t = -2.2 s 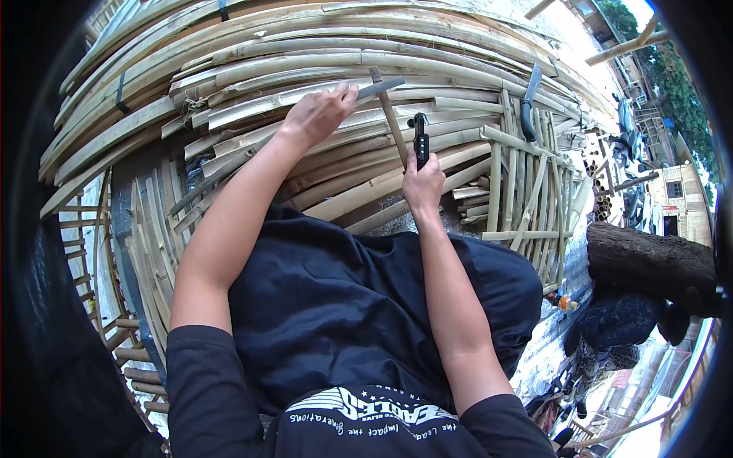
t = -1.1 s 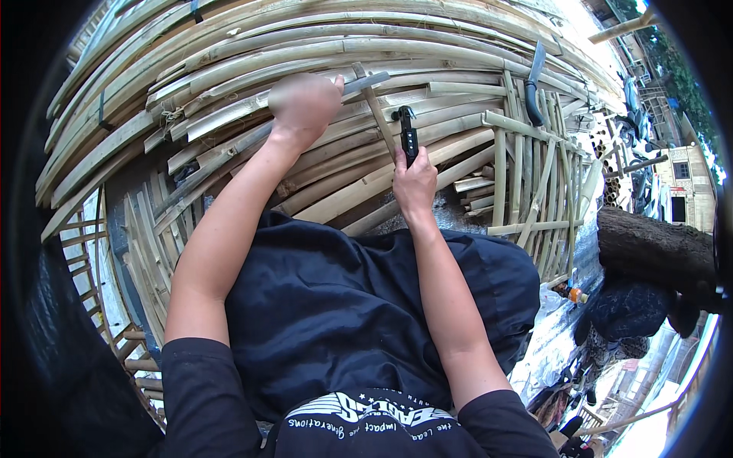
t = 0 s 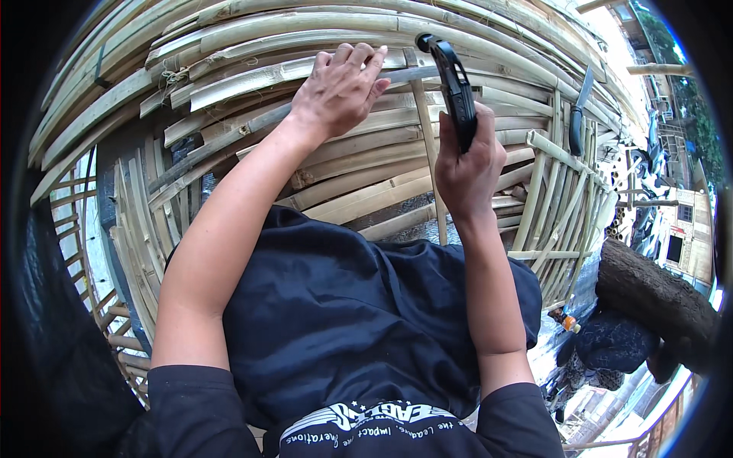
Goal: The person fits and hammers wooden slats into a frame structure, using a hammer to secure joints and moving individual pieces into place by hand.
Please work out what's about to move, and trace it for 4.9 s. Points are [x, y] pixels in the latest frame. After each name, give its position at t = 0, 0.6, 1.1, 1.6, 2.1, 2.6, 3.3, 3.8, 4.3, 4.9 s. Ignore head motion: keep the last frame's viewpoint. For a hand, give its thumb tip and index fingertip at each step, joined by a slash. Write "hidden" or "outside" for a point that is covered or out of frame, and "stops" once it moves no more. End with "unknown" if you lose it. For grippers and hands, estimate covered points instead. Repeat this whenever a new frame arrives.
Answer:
black claw hammer: [454, 82] [433, 98] [579, 103] [469, 98] [439, 109] [430, 102] [428, 109] [428, 106] [434, 97] [540, 123]
left hand: [378, 78]/[382, 49] [354, 68]/[371, 50] [354, 70]/[369, 54] [385, 91]/[390, 71] [389, 92]/[392, 70] [386, 92]/[382, 65] [390, 106]/[379, 61] [387, 101]/[379, 60] [384, 100]/[377, 58] [385, 95]/[382, 50]
right hand: [439, 114]/[459, 105] [424, 123]/[440, 122] [507, 112]/[523, 117] [452, 120]/[464, 114] [430, 129]/[443, 118] [425, 122]/[440, 117] [426, 131]/[442, 132] [427, 125]/[444, 122] [431, 120]/[450, 119] [489, 113]/[494, 119]

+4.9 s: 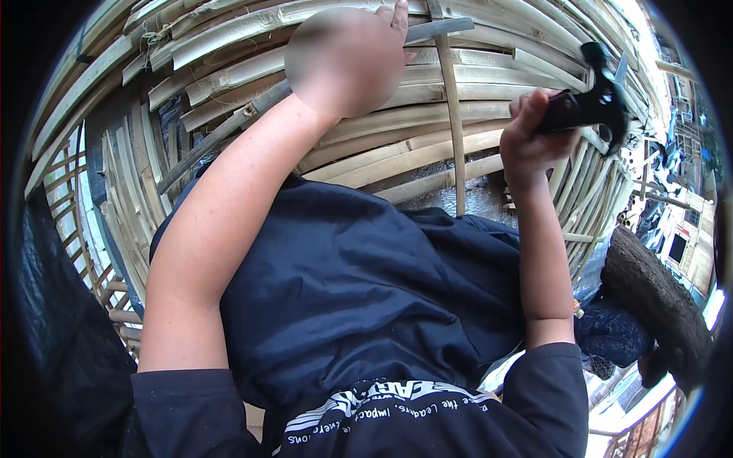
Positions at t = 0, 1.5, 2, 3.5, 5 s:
black claw hammer: [582, 106] [495, 69] [479, 71] [487, 60] [541, 47]
bamboo slat frame with crosspiece: [418, 32] [416, 40] [421, 48] [417, 43] [412, 40]
left hand: [401, 52]/[400, 1] [408, 58]/[399, 10] [406, 68]/[398, 19] [408, 71]/[407, 13] [396, 71]/[398, 18]
right hand: [525, 85]/[529, 91] [496, 94]/[503, 93] [480, 96]/[492, 94] [485, 85]/[497, 84] [512, 60]/[525, 55]

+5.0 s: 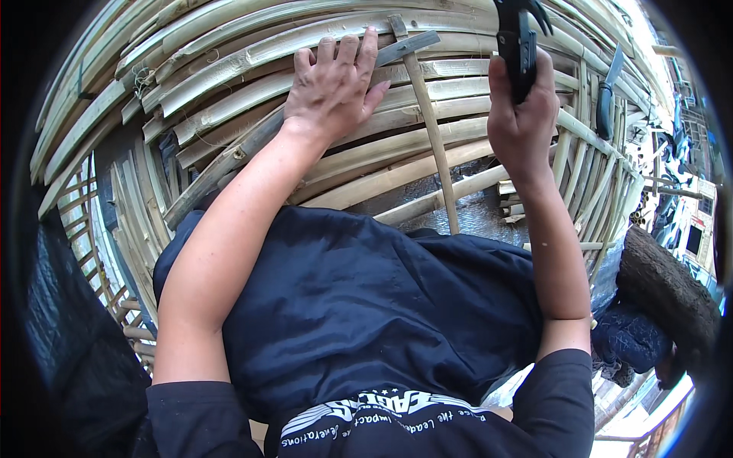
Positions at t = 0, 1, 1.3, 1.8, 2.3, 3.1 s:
black claw hammer: [518, 41] [521, 54] [502, 49] [457, 67] [447, 81] [463, 65]
right hand: [487, 60]/[503, 52] [476, 71]/[489, 75] [465, 64]/[485, 73] [453, 87]/[471, 88] [441, 99]/[464, 99] [451, 82]/[469, 92]

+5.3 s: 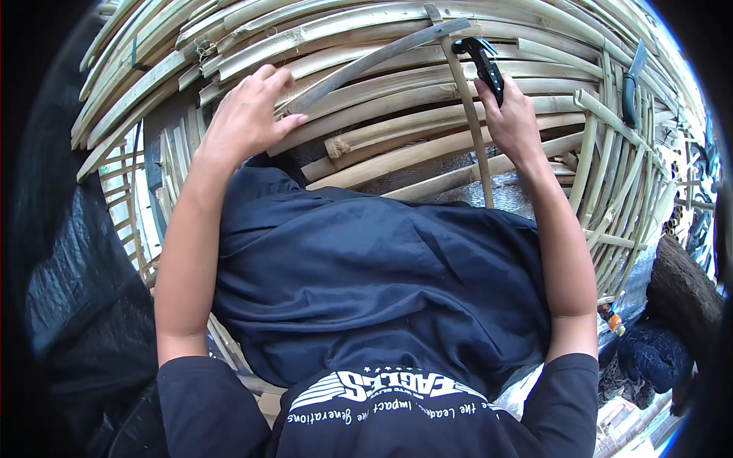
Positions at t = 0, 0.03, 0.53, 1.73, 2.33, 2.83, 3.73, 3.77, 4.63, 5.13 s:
black claw hammer: [484, 66] [482, 66] [482, 66] [483, 72] [469, 59] [462, 22] [503, 71] [503, 71] [496, 72] [497, 73]
bamboo slat frame with crosspiece: [372, 60] [372, 60] [363, 62] [370, 58] [365, 40] [333, 14] [375, 30] [376, 29] [384, 30] [389, 29]
left hand: [298, 113]/[287, 85] [290, 119]/[279, 90] [281, 126]/[278, 107] [274, 103]/[263, 103] [284, 98]/[274, 85] [268, 90]/[248, 65] [299, 75]/[303, 53] [299, 75]/[303, 54] [310, 74]/[314, 50] [314, 68]/[316, 46]
right hand: [476, 81]/[485, 85] [475, 81]/[484, 85] [474, 81]/[484, 85] [453, 94]/[483, 94] [452, 88]/[475, 82] [461, 53]/[487, 51] [498, 84]/[520, 87] [497, 85]/[518, 88] [491, 85]/[514, 90] [492, 85]/[512, 88]

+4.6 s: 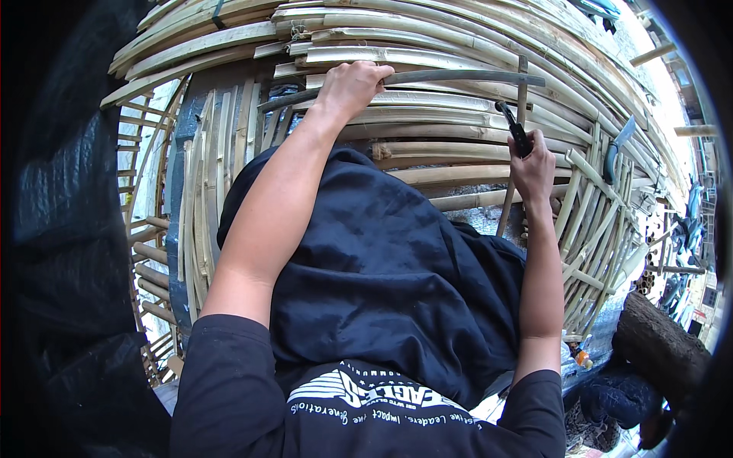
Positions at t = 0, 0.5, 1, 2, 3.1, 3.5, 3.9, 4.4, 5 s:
black claw hammer: [515, 128] [516, 129] [510, 130] [504, 131] [569, 79] [585, 171] [576, 194] [573, 228] [557, 246]
bamboo slat frame with crosspiece: [441, 76] [444, 76] [447, 76] [449, 76] outside [502, 104] [492, 220] [513, 259] [484, 287]
left hand: [380, 88]/[390, 71] [385, 85]/[392, 69] [385, 85]/[390, 70] [385, 87]/[390, 70] [304, 40]/[290, 20] [275, 224]/[251, 225] [333, 275]/[328, 278] [336, 301]/[346, 305] [285, 338]/[281, 344]
right hand: [510, 137]/[526, 144] [510, 138]/[524, 143] [505, 138]/[519, 141] [500, 139]/[514, 140] [571, 99]/[592, 77] [585, 180]/[621, 142] [564, 197]/[596, 167] [565, 204]/[595, 197] [543, 208]/[582, 196]

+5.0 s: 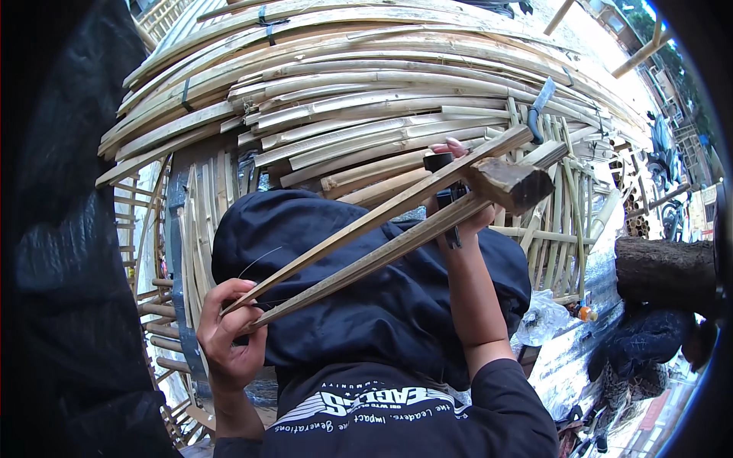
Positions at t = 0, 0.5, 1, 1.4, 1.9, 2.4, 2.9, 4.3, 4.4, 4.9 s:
black claw hammer: [447, 189] [424, 157] [440, 152] [447, 167] [451, 165] [452, 167] [455, 168] [455, 179] stops
bamboo slat frame with crosspiece: [387, 231] [390, 206] [410, 192] [422, 215] [444, 241] [444, 244] [446, 245] [439, 253] stops
left hand: [263, 313]/[257, 308] [311, 317]/[306, 308] [324, 316]/[320, 307] [334, 328]/[333, 318] [344, 337]/[346, 327] [346, 334]/[346, 326] [349, 332]/[349, 326] [339, 338]/[337, 333] stops
right hand: [423, 167]/[445, 144] [428, 157]/[440, 119] [440, 158]/[455, 120] [439, 154]/[450, 129] [439, 152]/[446, 139] [442, 154]/[450, 139] [444, 158]/[456, 134] stops

